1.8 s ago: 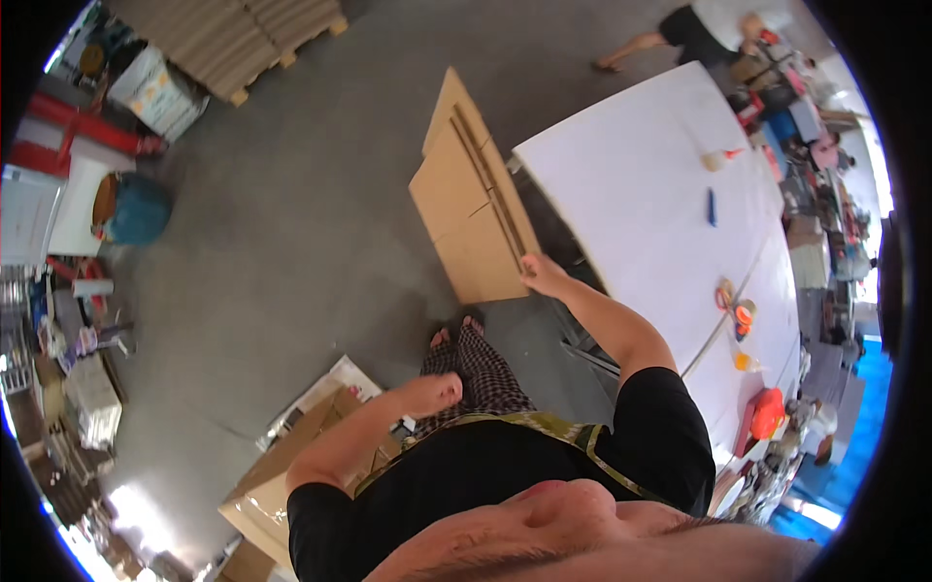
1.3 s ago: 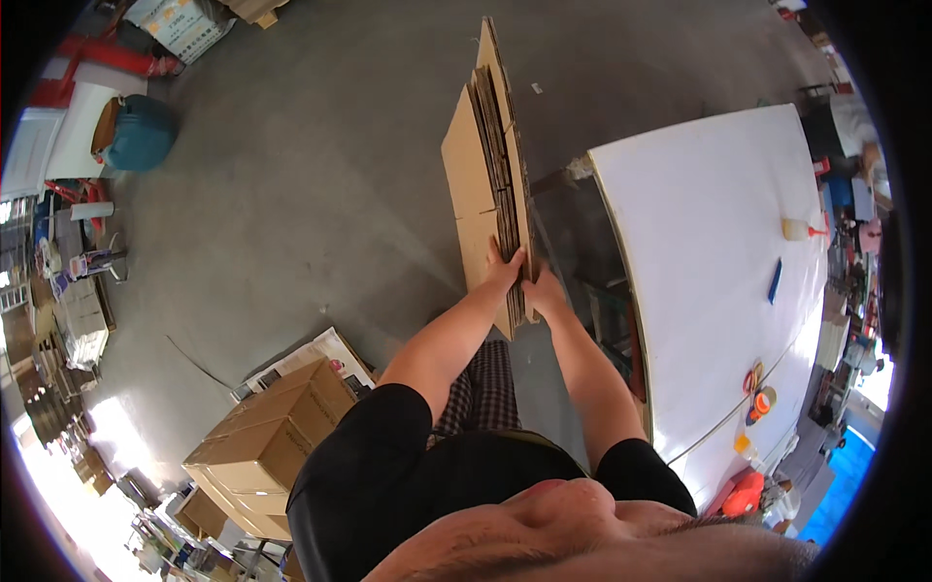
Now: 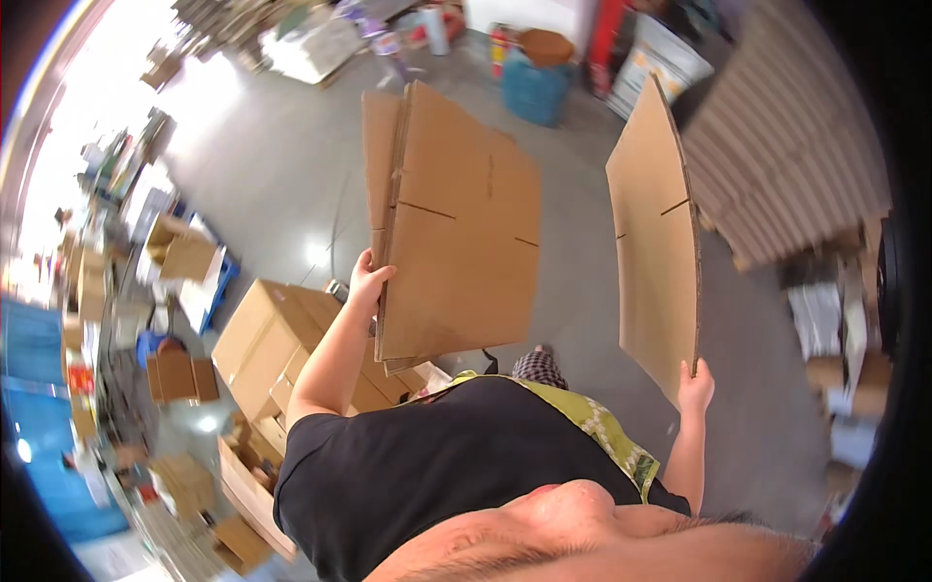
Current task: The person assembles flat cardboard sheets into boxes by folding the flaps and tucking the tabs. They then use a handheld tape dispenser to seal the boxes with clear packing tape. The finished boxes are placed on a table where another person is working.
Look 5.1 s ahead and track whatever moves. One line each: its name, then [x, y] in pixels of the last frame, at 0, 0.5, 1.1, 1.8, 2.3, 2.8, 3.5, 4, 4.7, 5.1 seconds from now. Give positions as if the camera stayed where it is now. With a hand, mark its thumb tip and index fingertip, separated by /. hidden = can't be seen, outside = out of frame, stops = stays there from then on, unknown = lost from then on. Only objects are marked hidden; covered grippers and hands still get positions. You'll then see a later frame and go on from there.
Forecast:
stack of flattened cardboard boxes: [454, 226] [291, 183] [228, 163] [195, 146] [173, 130] [155, 128] [130, 133] [116, 151] [98, 183] [91, 202]
large flattened cardboard box: [655, 240] [428, 81] [308, 76] [243, 74] [217, 79] [194, 87] [162, 103] [140, 121] [112, 164] [101, 185]
left hand: [392, 268]/[384, 249] [289, 241]/[274, 243] [224, 185]/[218, 194] [192, 160]/[188, 170] [171, 143]/[166, 152] [153, 136]/[151, 143] [128, 142]/[127, 147] [112, 161]/[111, 165] [95, 191]/[94, 195] [88, 210]/[88, 214]
right hand: [685, 364]/[690, 361] [511, 89]/[507, 82] [354, 48]/[351, 48] [268, 44]/[266, 45] [237, 51]/[236, 51] [206, 62]/[205, 63] [168, 85]/[168, 86] [148, 102]/[148, 102] [118, 145]/[118, 146] [107, 164]/[106, 165]

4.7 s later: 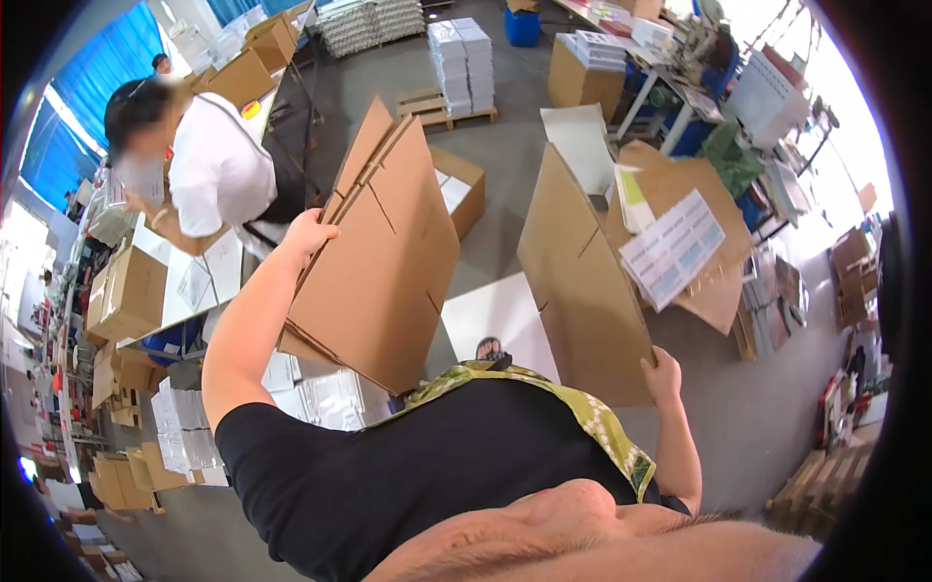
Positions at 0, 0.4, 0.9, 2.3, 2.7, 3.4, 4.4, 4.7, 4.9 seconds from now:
stack of flattened cardboard boxes: [379, 255] [392, 171] [389, 126] [331, 79] [322, 71] [318, 81] [311, 98] stops
large flattened cardboard box: [585, 279] [587, 139] [564, 33] [390, 4] [389, 9] [352, 17] [352, 39] [356, 31] [354, 30]
left hand: [337, 232]/[337, 218] [368, 129]/[364, 126] [372, 87]/[364, 88] [317, 56]/[310, 61] [310, 54]/[305, 55] [308, 69]/[304, 70] [320, 95]/[309, 103] [334, 82]/[332, 88] [325, 70]/[322, 76]
right hand: [645, 362]/[650, 347] [649, 206]/[652, 197] [619, 65]/[620, 63] outside [419, 4]/[419, 5] [385, 1]/[383, 1] [376, 7]/[375, 8] stops

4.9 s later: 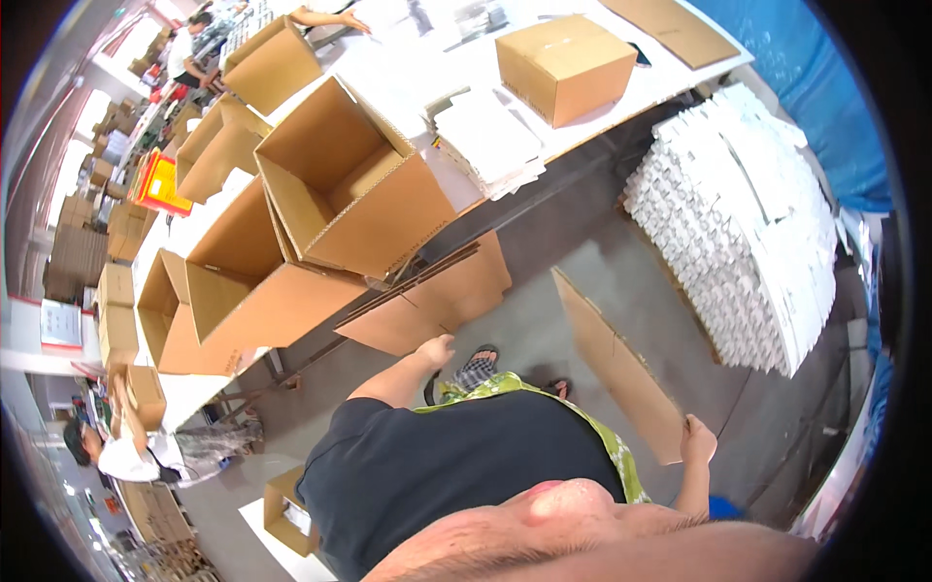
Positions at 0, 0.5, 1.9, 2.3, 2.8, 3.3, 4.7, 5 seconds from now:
large flattened cardboard box: [619, 364] [580, 329] [569, 329] [581, 323] [585, 303] [563, 295] [540, 399] [521, 403]
left hand: [453, 353]/[451, 337] [533, 333]/[504, 307] [571, 356]/[564, 336] [586, 350]/[588, 343] [625, 349]/[622, 341] [559, 350]/[534, 342] [527, 418]/[518, 423] [511, 419]/[497, 433]
right hand: [687, 427]/[690, 418] [707, 353]/[703, 345] [649, 303]/[637, 297] [624, 254]/[626, 251] [594, 229]/[594, 225] [597, 225]/[600, 222] [604, 346]/[588, 353] [570, 361]/[558, 366]

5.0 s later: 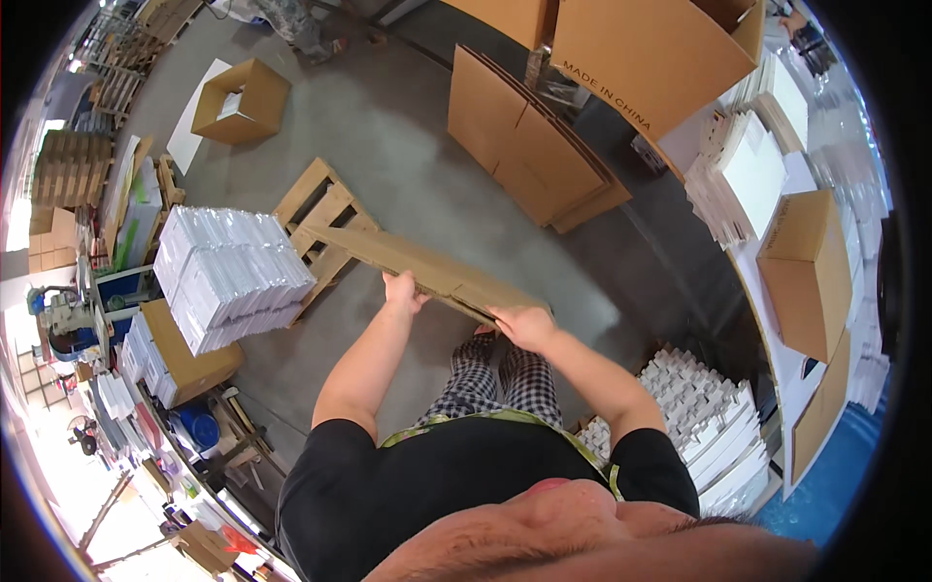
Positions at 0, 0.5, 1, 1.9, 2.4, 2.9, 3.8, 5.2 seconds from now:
large flattened cardboard box: [437, 276] [460, 188] [500, 139] stops
small cardboard box: hidden [589, 204] [600, 208] [583, 322] [578, 320] [576, 334] [582, 334] [568, 357]
left hand: [417, 268]/[395, 258] [460, 160]/[432, 157] [519, 168]/[492, 160] [595, 317]/[579, 297] [587, 318]/[573, 298] [563, 322]/[562, 299] [518, 365]/[519, 345] [568, 353]/[580, 329]
right hand: [506, 322]/[496, 309] [616, 186]/[617, 167] [623, 199]/[627, 194] [582, 418]/[590, 412] [555, 406]/[561, 395] [590, 400]/[590, 398] [629, 365]/[636, 361] [569, 354]/[596, 354]

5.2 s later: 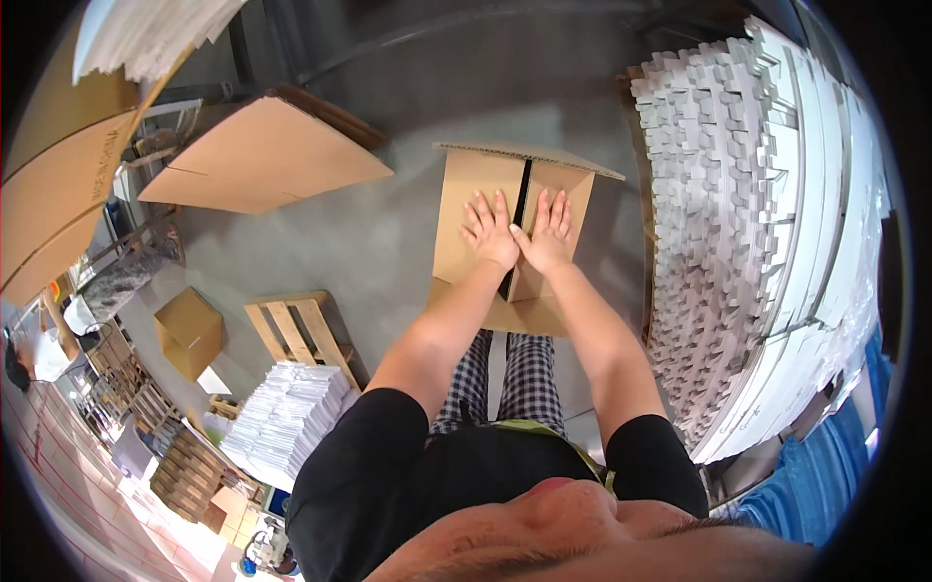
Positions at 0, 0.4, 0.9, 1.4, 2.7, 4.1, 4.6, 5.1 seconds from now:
small cardboard box: [517, 233] [511, 230] [502, 231] [498, 226] [496, 233] [495, 246] [475, 251] [507, 237]
left hand: [513, 228]/[494, 192] [515, 224]/[494, 190] [496, 238]/[488, 197] [404, 225]/[410, 198] [481, 223]/[443, 183] [501, 238]/[505, 193] [443, 260]/[400, 233] [506, 229]/[488, 194]
right hand: [514, 229]/[545, 192] [527, 233]/[539, 196] [512, 208]/[543, 164] [590, 240]/[614, 202] [569, 228]/[564, 177] [508, 185]/[534, 147] [489, 213]/[513, 173] [495, 200]/[525, 161]

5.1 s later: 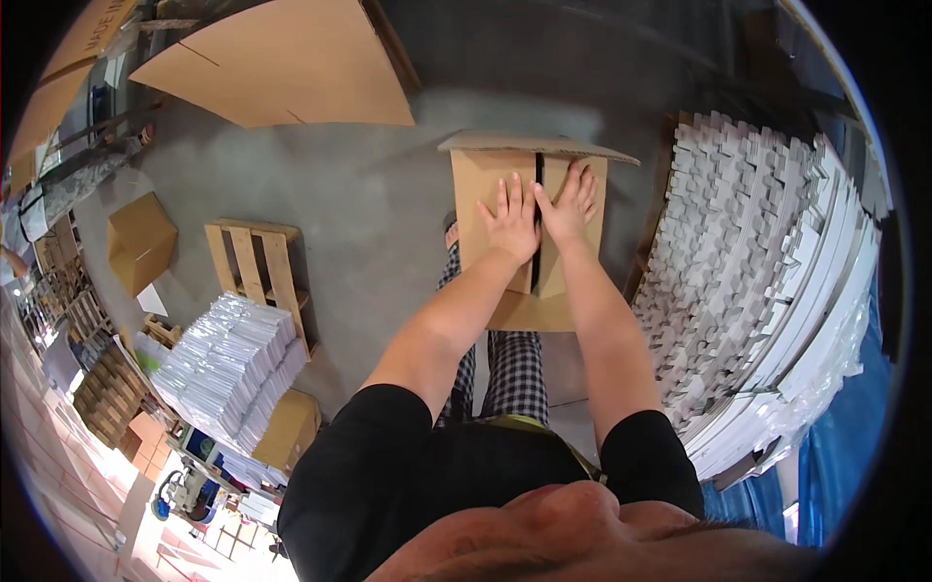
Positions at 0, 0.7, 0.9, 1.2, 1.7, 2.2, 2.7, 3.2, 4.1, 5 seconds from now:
small cardboard box: [532, 230] [526, 230] [526, 229] [526, 229] [523, 230] [536, 206] [540, 202] [554, 193] [548, 151] [574, 152]
left hand: [532, 222]/[527, 182] [533, 227]/[528, 190] [535, 228]/[529, 189] [533, 224]/[528, 188] [527, 219]/[521, 182] [522, 202]/[520, 168] [509, 217]/[513, 182] [509, 172]/[491, 135] [488, 127]/[468, 102] [510, 156]/[483, 161]

